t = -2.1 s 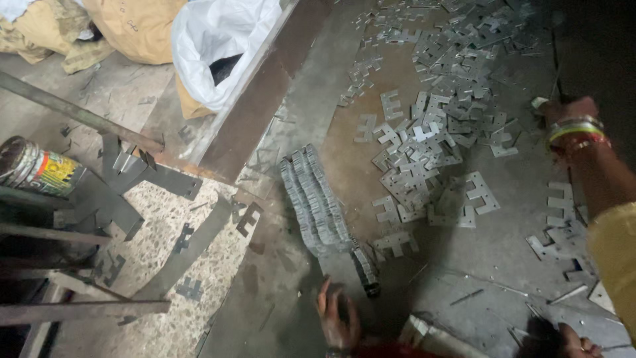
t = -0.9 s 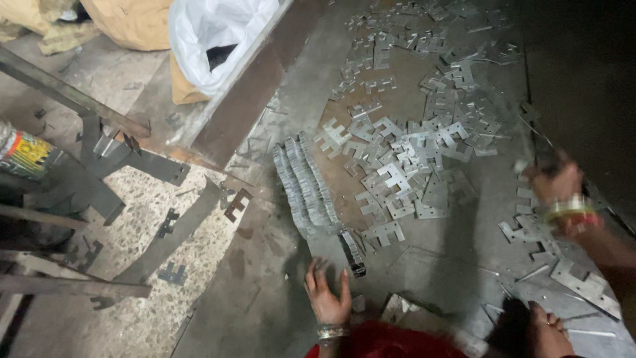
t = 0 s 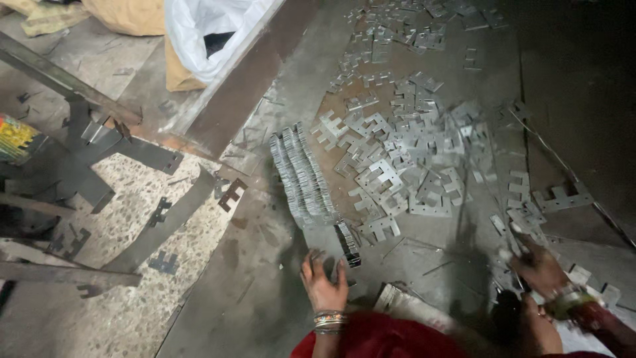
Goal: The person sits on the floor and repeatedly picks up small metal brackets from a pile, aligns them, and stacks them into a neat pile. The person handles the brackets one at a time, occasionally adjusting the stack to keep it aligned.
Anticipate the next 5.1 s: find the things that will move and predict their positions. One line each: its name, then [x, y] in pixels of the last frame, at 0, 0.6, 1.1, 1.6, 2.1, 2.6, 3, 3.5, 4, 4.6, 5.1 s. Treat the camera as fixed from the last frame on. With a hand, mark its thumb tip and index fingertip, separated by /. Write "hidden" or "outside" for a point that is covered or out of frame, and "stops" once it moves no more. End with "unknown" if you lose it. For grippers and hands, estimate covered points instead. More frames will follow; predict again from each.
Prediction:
long bent metal wire loop: [483, 177] [376, 104] [390, 161] [370, 158] [439, 207] [376, 187] [470, 230] [482, 136] [449, 212] [518, 160] [469, 221]
loose heap of E-shaped metal brackets: [412, 159] [392, 156] [398, 159] [411, 169] [416, 175] [420, 172] [430, 178] [442, 175] [436, 181] [438, 185] [443, 191]
left hand: [340, 262]/[322, 253] [327, 265]/[318, 258] [326, 264]/[317, 258] [330, 263]/[323, 258] [336, 264]/[324, 260] [335, 266]/[322, 263] [353, 266]/[344, 259] [410, 278]/[394, 254] [439, 297]/[405, 253] [435, 295]/[410, 255] [438, 298]/[413, 255]
right hand: [510, 259]/[518, 231] [417, 149]/[423, 136] [449, 210]/[451, 193] [415, 185]/[426, 172] [519, 241]/[528, 213] [422, 203]/[422, 188] [519, 307]/[520, 287] [516, 171]/[529, 156] [511, 262]/[513, 236] [557, 199]/[571, 186] [508, 283]/[515, 253]

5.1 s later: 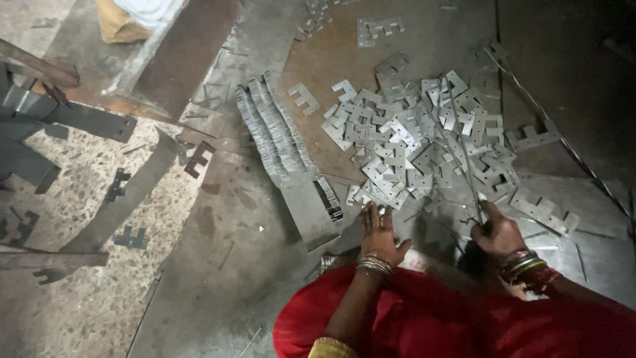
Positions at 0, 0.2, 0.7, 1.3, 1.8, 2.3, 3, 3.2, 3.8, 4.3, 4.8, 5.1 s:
long bent metal wire loop: [460, 151] [494, 140] [516, 133] stops
small stack of E-shaped metal brackets: hidden hidden [390, 217] [385, 216] [381, 234] [375, 228] [378, 231] [377, 238] [375, 238] [375, 231] [387, 235] [383, 233]
left hand: [409, 243]/[384, 205] [406, 234]/[382, 203] [402, 220]/[390, 214] [368, 210]/[384, 207] [363, 213]/[377, 214] [367, 215]/[367, 216] [357, 217]/[377, 217] [351, 216]/[377, 213] [375, 233]/[375, 230] [383, 233]/[380, 223] [383, 234]/[387, 224] [384, 231]/[381, 227]
right hand: [472, 223]/[479, 194] [511, 210]/[519, 183] [491, 152]/[495, 139] [436, 179]/[425, 158] [439, 190]/[417, 188] [437, 189]/[434, 175] [414, 206]/[406, 191] [414, 199]/[392, 187] [424, 193]/[415, 180] [407, 224]/[402, 214] [427, 216]/[427, 199] [431, 202]/[428, 189]

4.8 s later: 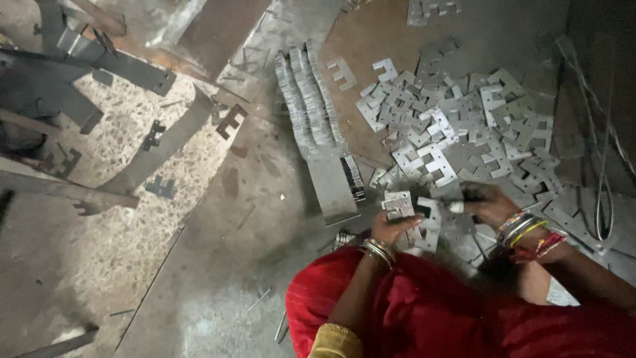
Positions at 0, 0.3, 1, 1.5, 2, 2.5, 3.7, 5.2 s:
small stack of E-shaped metal brackets: [409, 219] [405, 216] [410, 217] [395, 205] [397, 215] [388, 213] [389, 219] [393, 219]
left hand: [406, 217]/[411, 208] [406, 214]/[404, 209] [401, 222]/[403, 209] [387, 209]/[390, 201] [385, 203]/[402, 199] [381, 201]/[391, 201] [372, 199]/[396, 201] [364, 203]/[388, 203]
right hand: [456, 206]/[458, 188] [464, 192]/[464, 178] [443, 223]/[438, 193] [426, 106]/[426, 83] [437, 125]/[436, 109] [429, 168]/[443, 149] [412, 180]/[421, 157] [421, 185]/[416, 170]

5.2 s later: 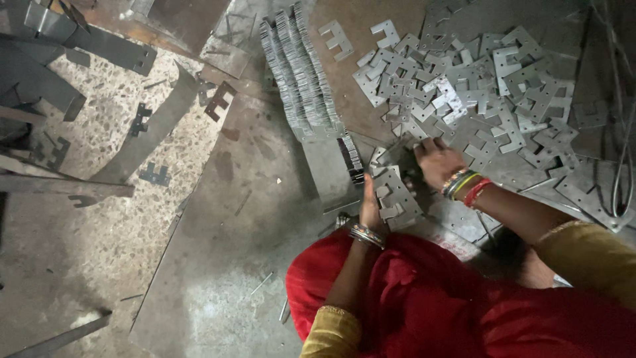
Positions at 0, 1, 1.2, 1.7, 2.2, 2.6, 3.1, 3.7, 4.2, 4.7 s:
left hand: [365, 182]/[391, 181] [400, 194]/[395, 182] [388, 177]/[395, 179] [376, 173]/[408, 176] [383, 182]/[392, 185] [383, 183]/[389, 183] [390, 184]/[392, 179] [387, 186]/[393, 186] [382, 181]/[399, 186] [381, 182]/[385, 184]
right hand: [425, 163]/[420, 147] [438, 190]/[427, 175] [448, 187]/[434, 168] [468, 169]/[462, 156] [425, 151]/[440, 137] [435, 154]/[447, 142] [453, 183]/[444, 175] [450, 159]/[434, 150] [422, 169]/[418, 149] [421, 188]/[420, 163]

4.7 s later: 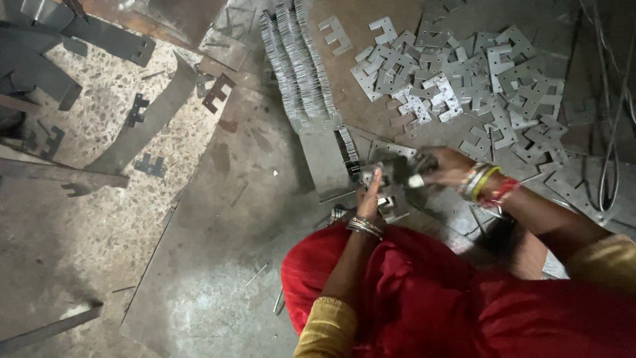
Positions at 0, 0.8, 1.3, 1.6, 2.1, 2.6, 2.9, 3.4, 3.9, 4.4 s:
small stack of E-shaped metal brackets: [385, 195] [386, 189] [400, 190] [404, 185] [400, 187] [402, 189] [411, 186] [398, 185] [404, 186] [403, 184]
left hand: [377, 174]/[382, 176] [379, 171]/[385, 170] [371, 162]/[408, 169] [370, 158]/[413, 166] [366, 161]/[408, 163] [375, 165]/[406, 165] [391, 168]/[405, 168] [384, 167]/[404, 170] [386, 163]/[407, 165] [374, 162]/[403, 162]
right hand: [417, 180]/[416, 155] [450, 182]/[446, 163] [476, 159]/[473, 140] [473, 161]/[479, 152] [468, 163]/[490, 146] [476, 164]/[486, 140] [449, 161]/[452, 142] [454, 111]/[462, 82] [453, 149]/[452, 137] [452, 143]/[459, 115]

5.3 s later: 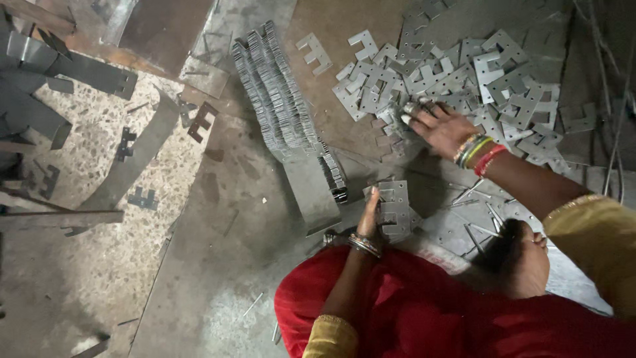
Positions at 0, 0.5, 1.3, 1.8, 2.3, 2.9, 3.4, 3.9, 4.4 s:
left hand: [372, 188]/[392, 189] [375, 192]/[393, 189] [375, 190]/[397, 188] [377, 193]/[403, 194] [359, 188]/[398, 190] [377, 198]/[394, 194] [365, 195]/[380, 188] [354, 193]/[379, 190] [378, 194]/[388, 191]
right hand: [433, 142]/[413, 120] [444, 179]/[425, 165] [459, 160]/[449, 141] [435, 147]/[441, 135] [448, 142]/[438, 130] [468, 145]/[473, 119] [425, 150]/[434, 133] [431, 142]/[443, 126] [407, 197]/[397, 171]

